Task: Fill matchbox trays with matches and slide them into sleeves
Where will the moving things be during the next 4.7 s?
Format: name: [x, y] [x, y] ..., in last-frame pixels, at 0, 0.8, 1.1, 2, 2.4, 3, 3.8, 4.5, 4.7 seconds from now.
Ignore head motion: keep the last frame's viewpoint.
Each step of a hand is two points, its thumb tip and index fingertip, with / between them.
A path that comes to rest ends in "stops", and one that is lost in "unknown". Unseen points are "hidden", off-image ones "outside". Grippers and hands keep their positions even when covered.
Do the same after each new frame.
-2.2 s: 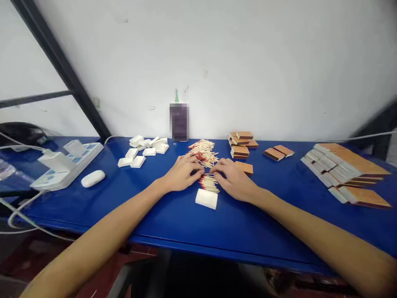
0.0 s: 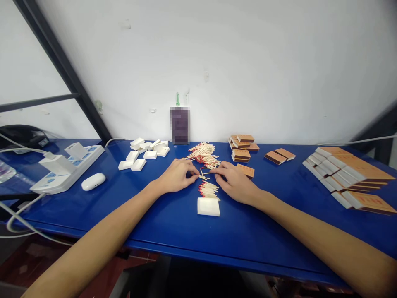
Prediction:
left hand: [198, 176]/[200, 177] [201, 176]/[203, 172] [202, 177]/[202, 178] [203, 174]/[202, 177] [207, 178]/[207, 181] [200, 171]/[205, 167] [202, 175]/[207, 174] [203, 177]/[211, 173] [203, 178]/[211, 176]
right hand: [216, 174]/[208, 174] [216, 177]/[205, 178] [216, 177]/[206, 179] [218, 177]/[211, 182] [221, 173]/[211, 172] [215, 173]/[214, 175] [219, 169]/[213, 167] [219, 172]/[219, 174] [220, 174]/[219, 176]

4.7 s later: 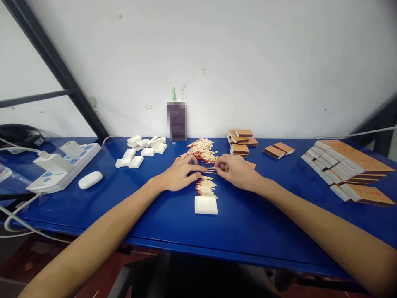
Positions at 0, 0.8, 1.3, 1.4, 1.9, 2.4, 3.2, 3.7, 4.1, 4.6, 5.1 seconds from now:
left hand: [201, 174]/[209, 172] [193, 172]/[206, 172] [198, 173]/[205, 175] [198, 173]/[205, 174] [197, 172]/[204, 173] [197, 173]/[204, 173] [199, 169]/[202, 169] [199, 171]/[198, 172] [199, 170]/[198, 172] [203, 170]/[198, 169] [199, 168]/[200, 170]
right hand: [218, 169]/[217, 172] [222, 165]/[213, 166] [220, 163]/[214, 164] [221, 163]/[215, 166] [222, 164]/[213, 162] [220, 165]/[215, 165] [210, 170]/[209, 172] [218, 172]/[218, 175] [218, 173]/[216, 176] [214, 173]/[214, 177] [209, 181]/[201, 173]

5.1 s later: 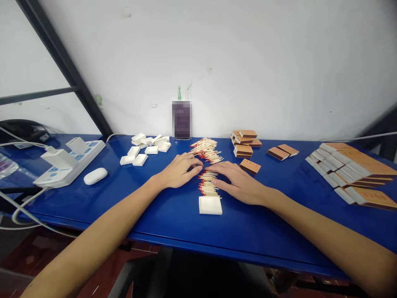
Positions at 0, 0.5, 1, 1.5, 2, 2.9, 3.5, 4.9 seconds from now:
left hand: [203, 167]/[203, 169] [208, 181]/[205, 170] [200, 178]/[205, 167] [197, 171]/[204, 165] [199, 171]/[205, 170] [209, 183]/[203, 177] [208, 177]/[206, 176] [197, 182]/[195, 183]
right hand: [213, 180]/[205, 172] [211, 197]/[202, 174] [207, 194]/[201, 174] [205, 193]/[201, 174] [206, 190]/[202, 175] [209, 181]/[204, 176] [208, 180]/[205, 180] [218, 179]/[214, 179]

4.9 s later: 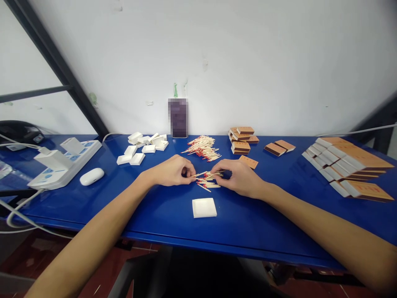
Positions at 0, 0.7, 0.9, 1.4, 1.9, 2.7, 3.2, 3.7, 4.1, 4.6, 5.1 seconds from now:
white matchbox tray: [204, 208] [204, 208] [204, 208] [204, 208] [203, 204] [208, 198] [211, 191] [216, 202] [212, 203] stops
small bunch of red-tipped matches: [208, 175] [215, 170] [215, 170] [216, 168] [217, 169] [220, 164] [220, 163] [221, 161] [217, 180] [214, 202] [212, 201]
left hand: [195, 180]/[193, 181] [198, 206]/[198, 209] [199, 206]/[200, 209] [205, 199]/[206, 200] [208, 222]/[221, 198] [213, 209]/[222, 200] [214, 201]/[216, 185] [223, 217]/[220, 195] [201, 205]/[187, 192] [190, 202]/[190, 201] [194, 196]/[196, 197]
right hand: [216, 176]/[212, 176] [218, 170]/[213, 171] [217, 170]/[213, 171] [218, 170]/[214, 171] [218, 169]/[214, 170] [221, 165]/[217, 166] [222, 164]/[218, 164] [223, 162]/[220, 162] [224, 177]/[220, 177] [217, 206]/[214, 211] [229, 190]/[226, 194]

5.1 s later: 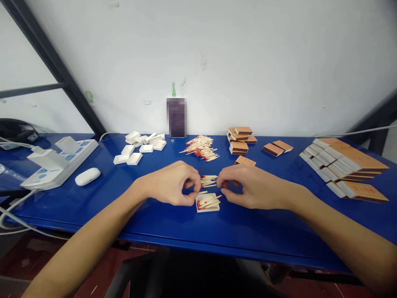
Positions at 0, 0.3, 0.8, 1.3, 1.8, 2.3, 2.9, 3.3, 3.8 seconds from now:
left hand: [192, 197]/[194, 197] [207, 206]/[206, 196] [208, 217]/[199, 198] [208, 210]/[198, 199] [203, 203]/[197, 198] [191, 178]/[191, 174] [206, 196]/[204, 196] [205, 213]/[204, 193] [197, 168]/[191, 171]
right hand: [226, 191]/[224, 195] [221, 198]/[228, 203] [217, 203]/[224, 208] [219, 207]/[226, 209] [214, 208]/[217, 210] [211, 187]/[202, 175] [214, 179]/[212, 181] [218, 178]/[217, 179] [217, 197]/[217, 203]

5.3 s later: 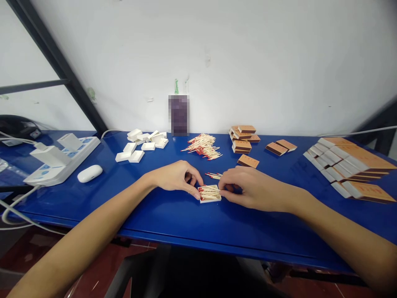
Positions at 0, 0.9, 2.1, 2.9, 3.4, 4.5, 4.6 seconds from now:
left hand: [203, 200]/[203, 189] [207, 204]/[201, 187] [208, 205]/[203, 194] [205, 193]/[203, 193] [206, 180]/[205, 182] [207, 206]/[207, 192] [206, 205]/[206, 192]
right hand: [225, 192]/[229, 198] [216, 198]/[217, 194] [217, 198]/[220, 200] [216, 209]/[217, 195] [219, 202]/[220, 195] [218, 204]/[221, 195] [217, 201]/[220, 195]

